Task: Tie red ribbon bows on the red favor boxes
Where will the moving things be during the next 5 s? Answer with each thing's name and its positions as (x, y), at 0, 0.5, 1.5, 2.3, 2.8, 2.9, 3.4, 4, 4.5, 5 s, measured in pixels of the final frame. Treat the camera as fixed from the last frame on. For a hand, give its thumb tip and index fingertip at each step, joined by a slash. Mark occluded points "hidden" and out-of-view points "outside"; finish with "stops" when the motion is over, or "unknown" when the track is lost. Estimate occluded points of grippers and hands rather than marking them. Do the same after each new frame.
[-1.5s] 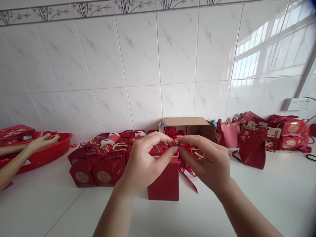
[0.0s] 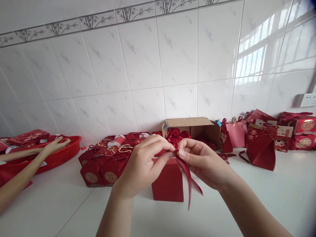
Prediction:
plain red gift box: (168, 181) (166, 180) (176, 161) (178, 160) (182, 161) (186, 161) (192, 152) (175, 170) (181, 166) (185, 166)
dark red handle strap: (187, 174) (187, 173) (183, 162) (187, 165) (192, 167) (191, 164) (181, 136) (154, 149) (165, 166) (168, 167)
left hand: (171, 152)/(175, 156) (160, 165)/(155, 162) (168, 135)/(155, 121) (169, 141)/(170, 146) (174, 148)/(175, 147) (182, 154)/(178, 143) (171, 143)/(166, 142) (144, 136)/(133, 133) (172, 157)/(179, 153) (176, 158)/(187, 156)
right hand: (180, 152)/(183, 155) (177, 152)/(176, 153) (182, 144)/(181, 146) (180, 151)/(178, 155) (186, 145)/(195, 133) (188, 141)/(198, 139) (197, 133)/(208, 135) (173, 167)/(184, 164) (180, 163)/(190, 163) (183, 161)/(194, 161)

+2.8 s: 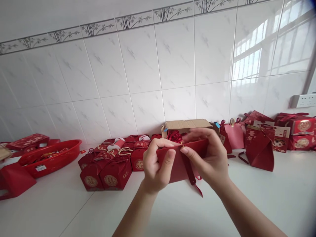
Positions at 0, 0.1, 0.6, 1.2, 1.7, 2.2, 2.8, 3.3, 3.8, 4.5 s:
plain red gift box: (180, 162) (184, 162) (190, 154) (174, 172) (179, 167) (183, 167) (177, 158) (180, 155) (180, 155) (181, 182)
dark red handle strap: (189, 168) (189, 165) (179, 139) (153, 150) (163, 168) (166, 168) (167, 173) (168, 169) (167, 167) (165, 147)
left hand: (172, 150)/(173, 149) (180, 156)/(176, 144) (170, 145)/(165, 144) (143, 138)/(133, 136) (170, 159)/(177, 155) (174, 160)/(184, 158) (171, 167)/(178, 164) (172, 163)/(168, 156) (172, 160)/(168, 157) (169, 147)/(170, 144)
right hand: (184, 146)/(192, 135) (186, 143)/(195, 141) (194, 135)/(205, 137) (171, 168)/(182, 165) (178, 165)/(187, 164) (181, 163)/(191, 162) (184, 164)/(196, 170) (186, 162)/(198, 169) (184, 162)/(200, 170) (172, 158)/(177, 150)

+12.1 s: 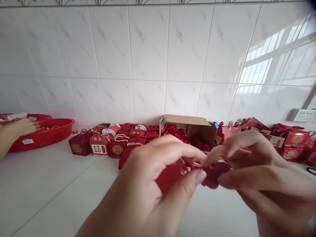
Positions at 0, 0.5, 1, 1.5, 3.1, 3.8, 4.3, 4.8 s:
plain red gift box: (169, 179) (169, 179) (169, 179) (169, 179) (163, 186) (193, 161) (197, 162) (196, 159)
dark red handle strap: (213, 175) (210, 187) (201, 193) (193, 181) (185, 197) (206, 150) (204, 149) (204, 147)
left hand: (200, 173)/(206, 161) (206, 174)/(216, 182) (194, 179)/(198, 190) (185, 165)/(188, 174) (159, 174)/(157, 166) (192, 135)/(184, 135) (190, 139)/(184, 145) (196, 148)/(196, 147)

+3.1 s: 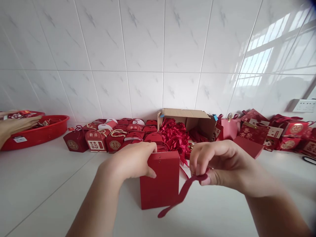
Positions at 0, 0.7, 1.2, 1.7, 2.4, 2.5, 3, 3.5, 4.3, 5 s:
plain red gift box: (160, 180) (192, 154) (196, 155) (196, 152) (207, 145) (208, 147) (191, 160) (196, 155) (198, 152) (199, 153)
dark red handle strap: (183, 193) (206, 142) (204, 141) (204, 138) (194, 134) (180, 135) (175, 153) (182, 162) (193, 182) (197, 201)
left hand: (156, 168)/(154, 160) (191, 126)/(182, 127) (189, 130)/(182, 137) (195, 140)/(196, 139) (185, 143)/(174, 141) (175, 137)/(167, 142) (169, 138)/(184, 138) (179, 153)/(203, 156) (187, 171)/(217, 177) (185, 174)/(223, 208)
right hand: (199, 184)/(204, 181) (203, 143)/(209, 146) (201, 139)/(205, 142) (205, 139)/(210, 140) (219, 132)/(238, 132) (214, 136)/(234, 135) (198, 171)/(212, 175) (202, 171)/(219, 174) (212, 171)/(232, 181) (217, 170)/(222, 187)

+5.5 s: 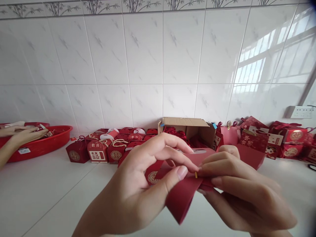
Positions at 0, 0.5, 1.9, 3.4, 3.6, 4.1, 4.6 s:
plain red gift box: (200, 165) (197, 168) (182, 194) outside stops
dark red handle strap: (182, 201) (180, 177) (178, 145) hidden hidden hidden hidden
red favor box with round gold emblem: (154, 174) (154, 174) (154, 174) (154, 174) (154, 174) (162, 171) (168, 192)
left hand: (185, 172)/(192, 156) (183, 171)/(189, 155) (185, 144)/(185, 139) (176, 143)/(169, 140) (169, 148)/(163, 145) (163, 177)/(160, 155) (166, 198)/(168, 167)
right hand: (206, 179)/(209, 193) (200, 169)/(208, 171) (181, 158)/(182, 154) (274, 120)/(266, 115) (257, 122)/(250, 119) (197, 162)/(192, 164) (183, 190)/(190, 184)

